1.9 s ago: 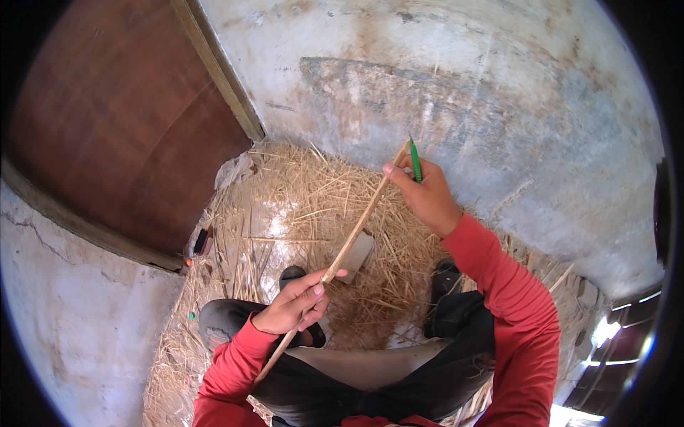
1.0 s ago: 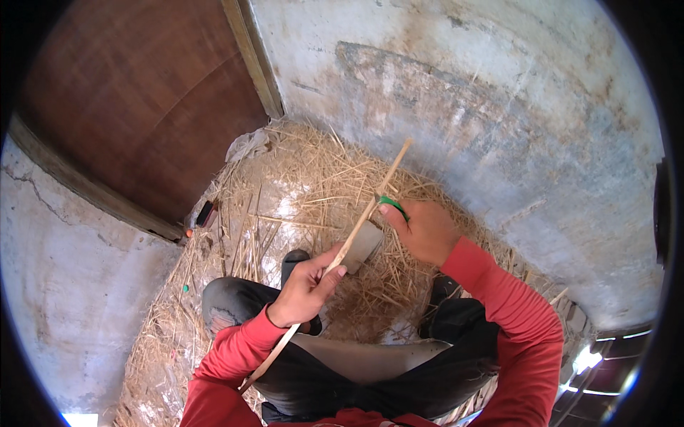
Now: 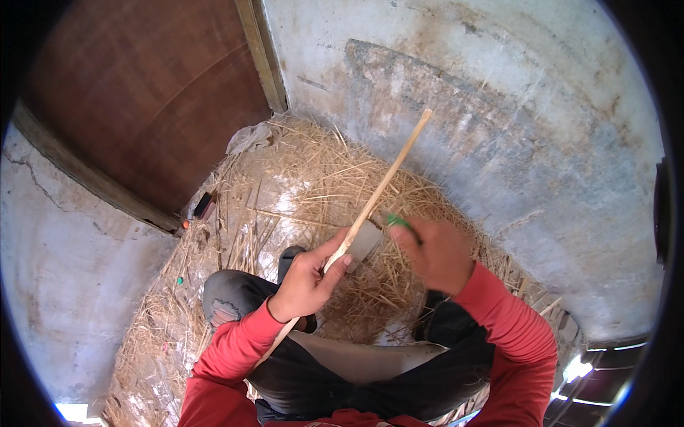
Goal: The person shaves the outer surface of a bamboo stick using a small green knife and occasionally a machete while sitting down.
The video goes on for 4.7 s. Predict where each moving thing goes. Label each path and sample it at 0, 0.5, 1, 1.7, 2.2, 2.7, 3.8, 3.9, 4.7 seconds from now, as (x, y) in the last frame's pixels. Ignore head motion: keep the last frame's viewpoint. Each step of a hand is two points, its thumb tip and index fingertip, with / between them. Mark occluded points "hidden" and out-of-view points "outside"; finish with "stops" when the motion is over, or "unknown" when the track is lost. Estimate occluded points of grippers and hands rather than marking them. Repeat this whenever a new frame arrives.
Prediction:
long pale bamboo stick: (346, 244) (349, 270) (355, 244) (360, 254) (356, 245) stops
small green knife: (399, 222) (447, 170) (440, 169) (430, 191) (410, 208) (387, 227) (379, 230) (379, 231) (376, 271)
left hand: (347, 262)/(347, 232) (347, 286)/(352, 258) (342, 265)/(360, 248) (354, 274)/(367, 252) (348, 267)/(361, 246) (347, 261)/(360, 240) stops
right hand: (397, 229)/(406, 234) (436, 170)/(440, 188) (439, 177)/(436, 178) (428, 184)/(436, 202) (409, 194)/(415, 217) (376, 230)/(374, 243) (374, 234)/(375, 251) (373, 234)/(374, 252) (364, 246)/(382, 281)

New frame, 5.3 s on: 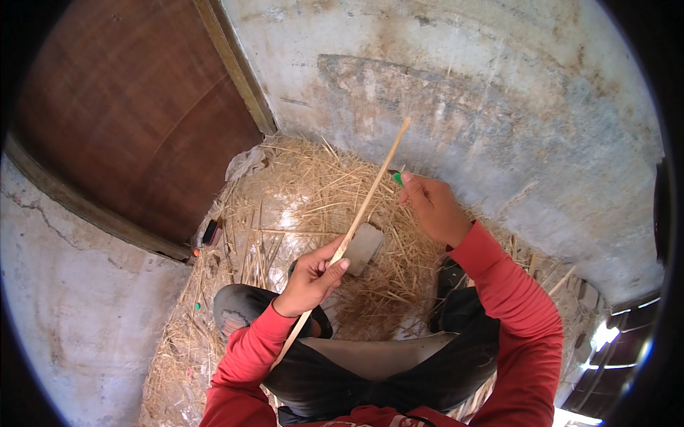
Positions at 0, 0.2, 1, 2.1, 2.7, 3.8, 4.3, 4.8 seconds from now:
long pale bamboo stick: (346, 241) (345, 241) (334, 253) (338, 245) (345, 245) (334, 238) (331, 250) (329, 248)
small green knife: (399, 178) (381, 219) (358, 238) (363, 235) (455, 156) (426, 187) (408, 256) (362, 224)
left hand: (347, 264)/(349, 234) (347, 261)/(350, 231) (341, 264)/(345, 237) (340, 265)/(338, 237) (339, 281)/(341, 248) (316, 267)/(339, 246) (312, 253)/(343, 255) (331, 250)/(340, 229)
right hand: (402, 181)/(411, 203) (376, 225)/(385, 226) (352, 247)/(368, 249) (357, 242)/(368, 237) (438, 155)/(431, 164) (420, 200)/(424, 195) (415, 260)/(428, 255) (356, 232)/(372, 233)

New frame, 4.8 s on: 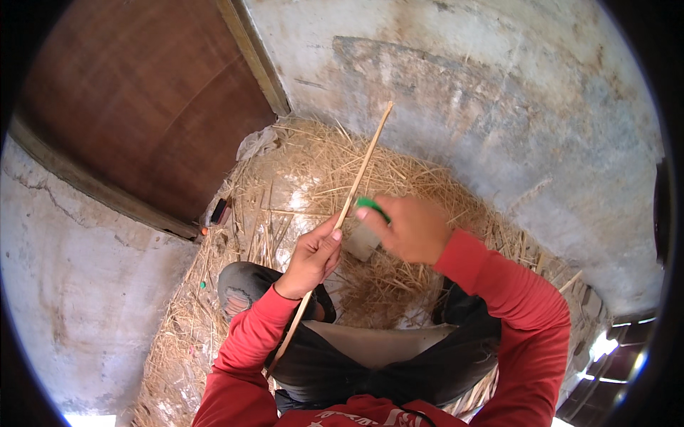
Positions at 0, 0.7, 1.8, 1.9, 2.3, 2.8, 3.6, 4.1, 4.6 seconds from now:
long pale bamboo stick: (336, 230) (352, 240) (345, 241) (349, 240) (350, 254) (364, 243) (347, 238) (336, 241) (342, 232)
small green knife: (371, 206) (498, 121) (427, 171) (393, 214) (416, 193) (442, 168) (379, 229) (367, 221) (371, 206)
left hand: (338, 232)/(348, 210) (341, 264)/(351, 237) (349, 259)/(350, 229) (352, 260)/(354, 230) (348, 276)/(353, 247) (364, 268)/(365, 237) (350, 250)/(358, 228) (343, 247)/(349, 226) (337, 258)/(347, 235)
right hand: (364, 214)/(380, 217) (492, 125)/(492, 132) (424, 180)/(421, 172) (386, 223)/(384, 212) (446, 151)/(449, 156) (421, 172)/(419, 177) (372, 238)/(386, 240) (359, 230)/(375, 228) (483, 131)/(479, 154)

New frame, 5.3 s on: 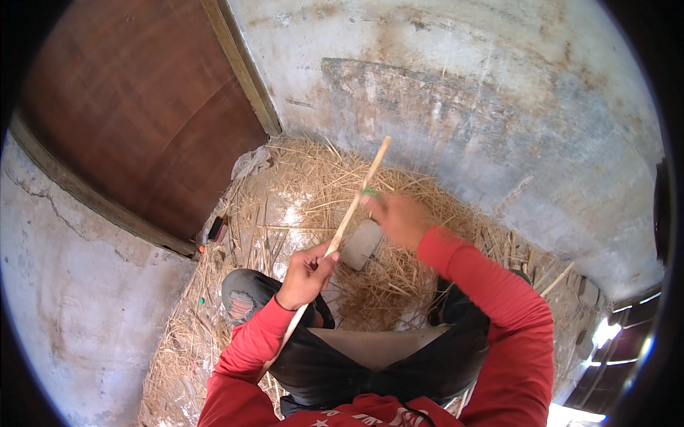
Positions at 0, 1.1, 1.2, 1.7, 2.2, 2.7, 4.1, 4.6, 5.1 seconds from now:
long pale bamboo stick: (331, 249) (351, 241) (349, 243) (346, 296) (340, 334) (296, 322) (344, 319) (338, 305) (319, 304)
small green knife: (371, 194) (380, 230) (369, 242) (436, 287) (490, 324) (456, 323) (414, 264) (363, 294) hidden
left hand: (336, 258)/(344, 243) (348, 264)/(352, 237) (348, 263)/(354, 237) (330, 331)/(338, 308) (334, 347)/(343, 326) (301, 335)/(295, 315) (346, 331)/(348, 307) (340, 319)/(339, 294) (324, 317)/(323, 294)
right hand: (368, 199)/(375, 205) (372, 238)/(388, 245) (361, 251)/(376, 256) (526, 128)/(520, 135) (508, 310)/(489, 308) (471, 310)/(447, 304) (410, 283)/(405, 272) (352, 307)/(369, 294) (504, 107)/(498, 128)

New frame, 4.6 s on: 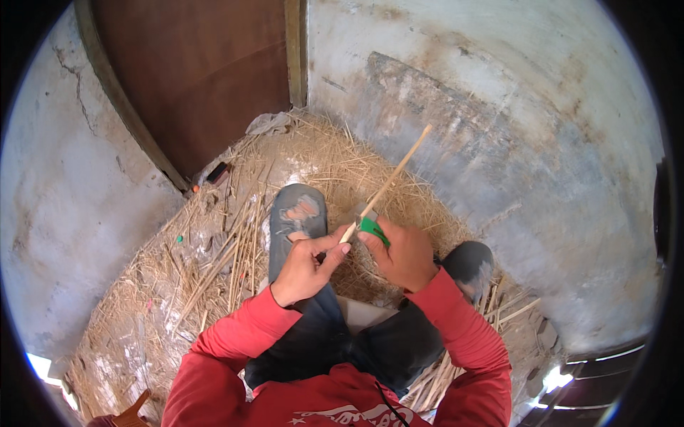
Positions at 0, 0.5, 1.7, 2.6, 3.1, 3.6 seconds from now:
long pale bamboo stick: (345, 238) (326, 236) (361, 194) (343, 198) (357, 207) (320, 147)
small green knife: (373, 228) hidden (433, 144) (473, 148) (474, 165) (510, 153)
left hand: (345, 251)/(348, 230) (328, 249)/(330, 229) (366, 198)/(366, 189) (341, 215)/(339, 192) (350, 223)/(353, 200) (314, 155)/(324, 128)
right hand: (363, 237)/(376, 233) (508, 125)/(499, 141) (427, 143)/(429, 157) (453, 140)/(459, 128) (459, 160)/(463, 154) (498, 137)/(494, 146)

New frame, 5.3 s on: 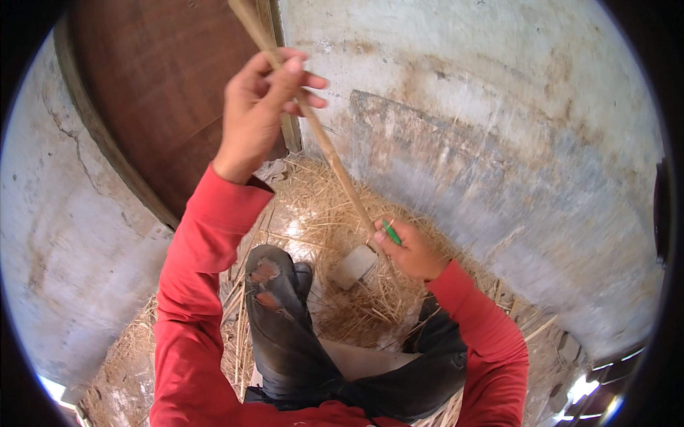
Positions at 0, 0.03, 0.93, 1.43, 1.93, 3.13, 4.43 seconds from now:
long pale bamboo stick: (321, 137) (315, 138) (391, 192) (399, 180) (330, 229) (425, 325) (407, 325)
small green knife: (392, 233) (394, 229) (410, 203) (390, 241) (351, 269) (388, 353) (485, 325)
left hand: (295, 61)/(305, 56) (282, 64)/(289, 60) (313, 300)/(329, 292) (336, 288)/(350, 280) (297, 322)/(300, 299) (355, 371)/(365, 354) (316, 382)/(329, 373)
right hand: (375, 238)/(374, 234) (377, 235)/(376, 231) (411, 196)/(403, 171) (381, 250)/(389, 241) (339, 278)/(351, 278) (381, 356)/(390, 364) (476, 333)/(477, 330)

